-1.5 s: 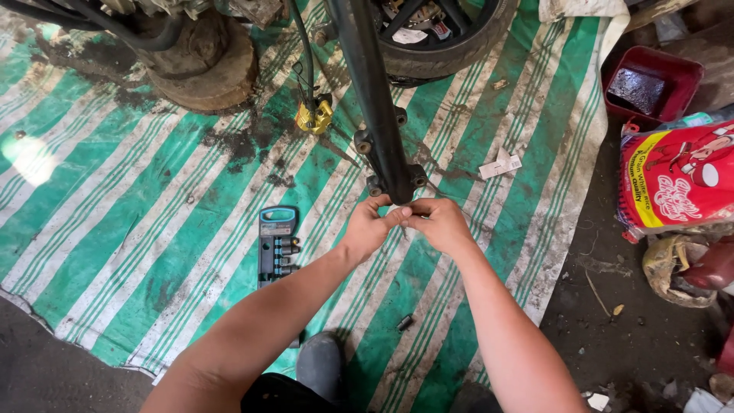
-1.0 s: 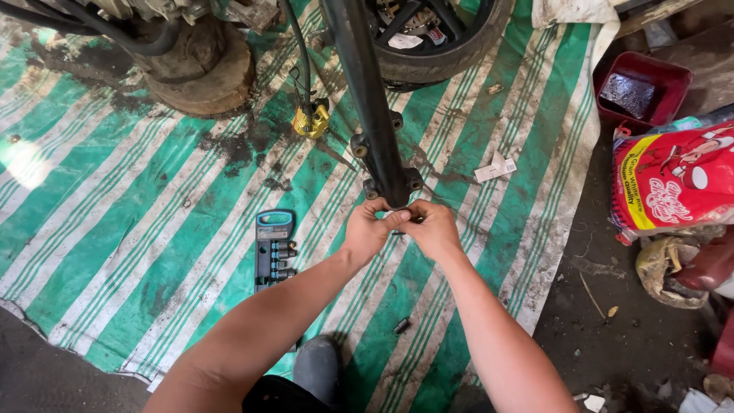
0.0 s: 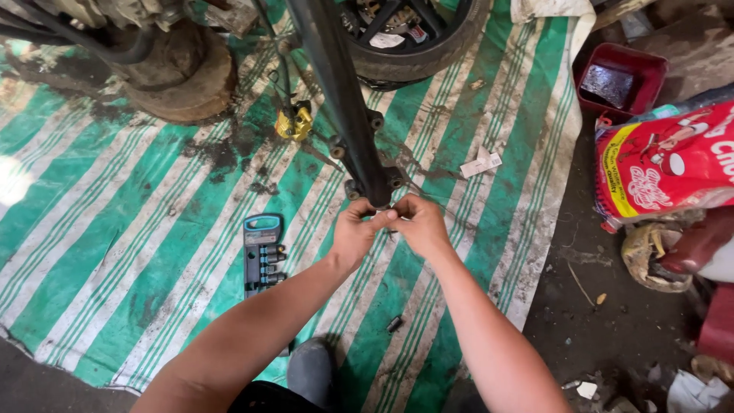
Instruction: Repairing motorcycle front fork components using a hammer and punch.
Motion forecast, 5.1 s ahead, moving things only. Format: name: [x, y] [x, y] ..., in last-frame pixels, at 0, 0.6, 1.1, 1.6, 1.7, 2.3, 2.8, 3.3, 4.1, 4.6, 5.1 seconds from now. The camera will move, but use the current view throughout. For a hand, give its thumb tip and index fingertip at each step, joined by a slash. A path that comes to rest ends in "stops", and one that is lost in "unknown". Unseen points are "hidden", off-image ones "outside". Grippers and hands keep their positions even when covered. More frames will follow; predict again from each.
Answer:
left hand: [396, 213]/[387, 209] [398, 213]/[390, 212] [400, 214]/[393, 207] [397, 240]/[393, 229] [397, 239]/[393, 229] [397, 211]/[394, 207] [394, 212]/[393, 213] [393, 207]/[390, 206] [392, 208]/[391, 208] [394, 217]/[381, 207] [396, 220]/[387, 206]
right hand: [385, 216]/[390, 211] [384, 230]/[390, 215] [387, 222]/[392, 213] [388, 240]/[394, 236] [390, 241]/[394, 237] [381, 223]/[384, 213] [381, 225]/[383, 219] [385, 214]/[384, 212] [382, 213]/[380, 221] [375, 217]/[375, 213] [377, 214]/[382, 207]

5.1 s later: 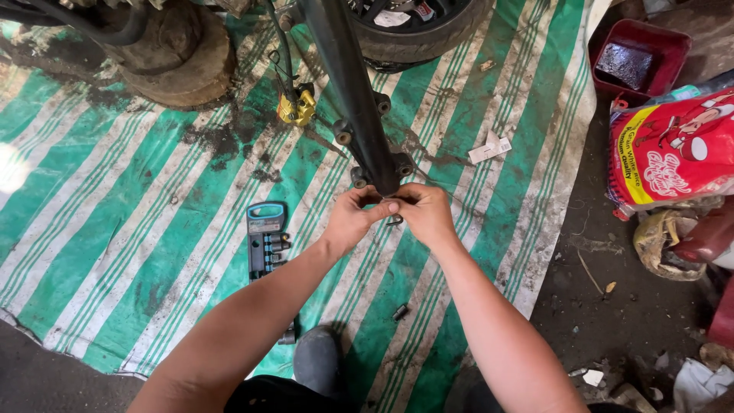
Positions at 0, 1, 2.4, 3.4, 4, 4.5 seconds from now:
left hand: [403, 208]/[394, 194] [405, 222]/[402, 221] [406, 239]/[401, 233] [400, 229]/[400, 235] [397, 226]/[395, 222] [396, 228]/[392, 219]

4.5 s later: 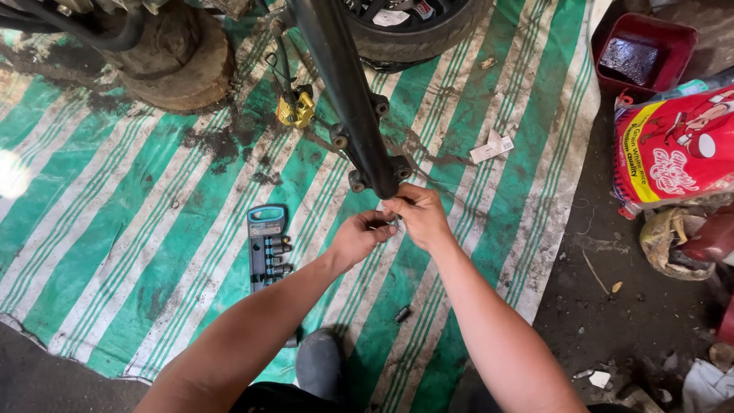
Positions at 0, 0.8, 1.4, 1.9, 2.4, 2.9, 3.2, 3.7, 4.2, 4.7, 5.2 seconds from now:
small black L-shaped hex key: [390, 221] [392, 218] [389, 212] [388, 206] [393, 214] [398, 215] [391, 220] [394, 227] [391, 220] stops
left hand: [395, 229]/[391, 219] [393, 233]/[388, 220] [404, 221]/[402, 217] [403, 218]/[388, 214] [404, 206]/[394, 201] [401, 202]/[396, 196] [402, 203]/[391, 200] [407, 203]/[392, 203] [405, 200]/[395, 199] [399, 204]/[394, 199] [403, 210]/[400, 199]
right hand: [383, 200]/[388, 199] [382, 197]/[389, 194] [384, 196]/[381, 197] [387, 230]/[389, 221] [401, 229]/[397, 210] [414, 200]/[400, 209] [392, 221]/[394, 211] [390, 225]/[397, 208] [388, 227]/[388, 216] [408, 207]/[395, 210] [400, 213]/[398, 214]

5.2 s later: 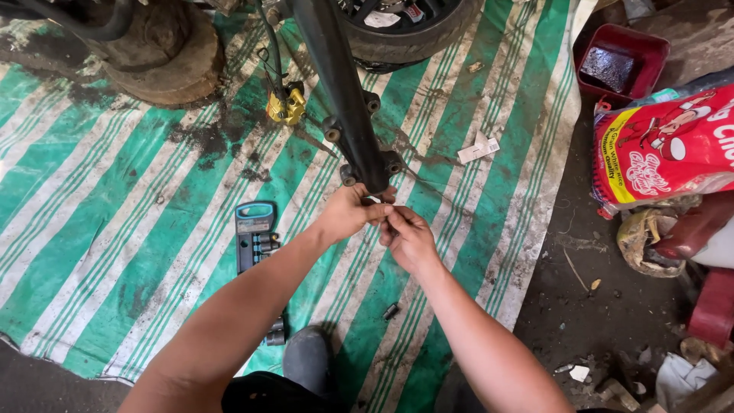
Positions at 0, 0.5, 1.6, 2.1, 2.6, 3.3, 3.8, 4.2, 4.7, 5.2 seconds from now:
small black L-shaped hex key: [383, 216] [381, 218] [379, 222] [380, 223] [368, 203] [368, 198] [365, 198] [360, 205] [375, 220] [374, 212]
left hand: [394, 208]/[391, 197] [396, 203]/[386, 199] [396, 203]/[378, 201] [374, 206]/[370, 198] [367, 187]/[366, 182] [366, 177]/[356, 176] [364, 178]/[358, 180] [363, 183]/[358, 183] [375, 196]/[371, 196] [388, 208]/[385, 197]
right hand: [391, 212]/[388, 213] [383, 218]/[384, 211] [382, 227]/[386, 206] [384, 223]/[382, 218] [352, 294]/[349, 287] [275, 286]/[269, 273] [330, 277]/[321, 276] [347, 289]/[342, 289] [372, 225]/[373, 216] [377, 209]/[371, 202]

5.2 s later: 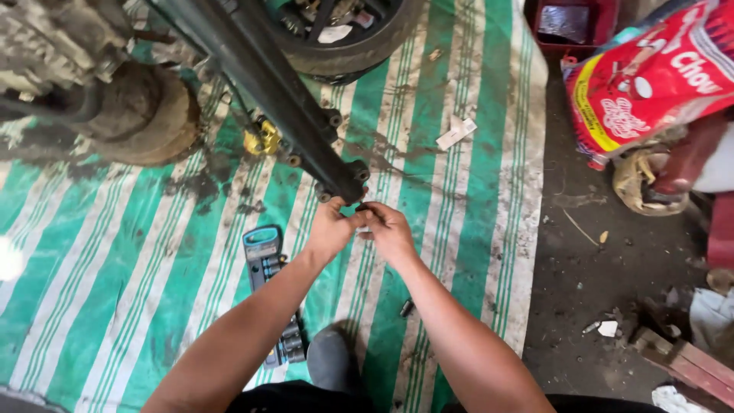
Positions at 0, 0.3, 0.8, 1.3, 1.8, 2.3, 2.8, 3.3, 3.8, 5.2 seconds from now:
left hand: [375, 207]/[369, 197] [303, 206]/[297, 179] [350, 187]/[308, 174] [346, 183]/[331, 186] [342, 188]/[326, 192] [340, 183]/[319, 197] [335, 172]/[323, 179] [336, 175]/[326, 181] stops
right hand: [367, 210]/[359, 205] [364, 207]/[362, 197] [362, 195]/[361, 192] [359, 197]/[358, 197] [357, 198]/[357, 202] [354, 200]/[357, 208] [353, 203]/[352, 203] [356, 201]/[354, 202] stops

